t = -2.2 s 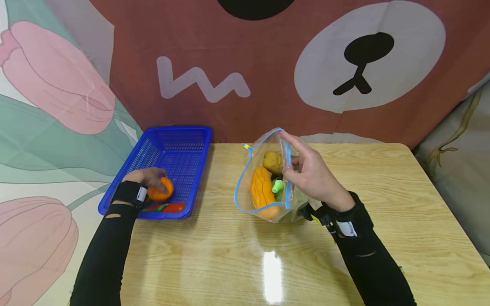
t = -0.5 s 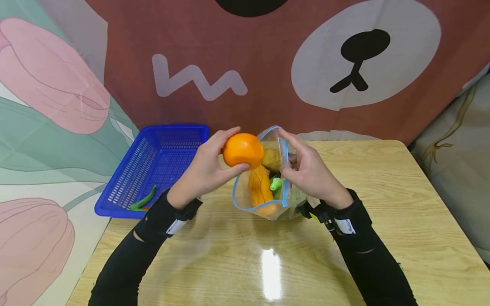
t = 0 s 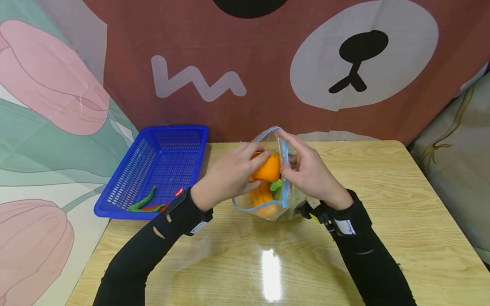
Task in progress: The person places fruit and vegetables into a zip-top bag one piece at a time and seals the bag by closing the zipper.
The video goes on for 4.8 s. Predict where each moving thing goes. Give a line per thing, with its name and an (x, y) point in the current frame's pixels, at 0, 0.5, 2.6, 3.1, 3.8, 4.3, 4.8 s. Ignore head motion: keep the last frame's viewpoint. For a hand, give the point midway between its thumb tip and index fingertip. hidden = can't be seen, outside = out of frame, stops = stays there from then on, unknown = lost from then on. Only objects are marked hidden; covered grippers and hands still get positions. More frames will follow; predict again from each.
green chili peppers: (144, 202) (144, 202) hidden hidden (163, 199) (161, 190) (179, 154)

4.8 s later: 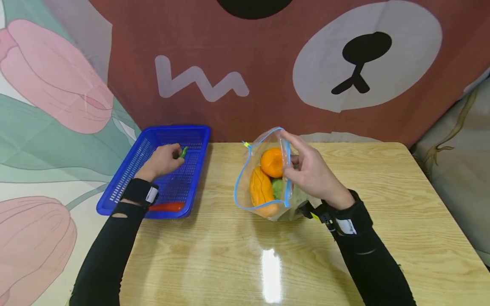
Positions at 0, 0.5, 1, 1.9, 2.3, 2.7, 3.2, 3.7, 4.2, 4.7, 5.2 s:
green chili peppers: (181, 154) (211, 138) (234, 144) (271, 179) (271, 179) (267, 180) (261, 181) stops
left hand: (183, 159) (213, 141) (237, 143) (273, 182) (271, 181) (264, 172) (215, 143) (184, 182) (183, 201) (179, 206) (182, 206)

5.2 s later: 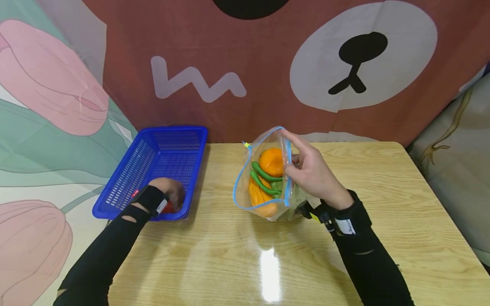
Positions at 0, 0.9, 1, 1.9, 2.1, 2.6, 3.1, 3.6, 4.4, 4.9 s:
long red pepper: (168, 207) (187, 154) (189, 150) (208, 141) (211, 145) (253, 166) (273, 175) hidden hidden hidden
left hand: (179, 208) (191, 157) (194, 151) (201, 139) (200, 144) (245, 165) (277, 175) (285, 180) (265, 165) (248, 154)
right hand: (284, 148) (283, 147) (283, 147) (283, 147) (284, 148) (284, 147) (286, 145) (280, 149) (278, 151) (275, 151)

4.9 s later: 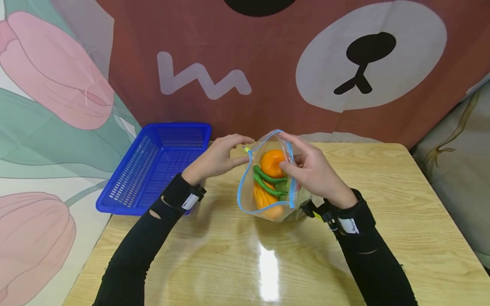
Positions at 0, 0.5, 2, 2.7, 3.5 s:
orange: (273, 163) (284, 159) (261, 169) (252, 164) hidden
green chili peppers: (265, 180) (279, 176) (273, 175) (266, 165) hidden
clear zip-top bag with blue zipper: (272, 177) (282, 174) (268, 184) (263, 181) hidden
left hand: (253, 152) (257, 150) (259, 136) (246, 133) unknown
right hand: (281, 149) (291, 143) (261, 142) (250, 137) unknown

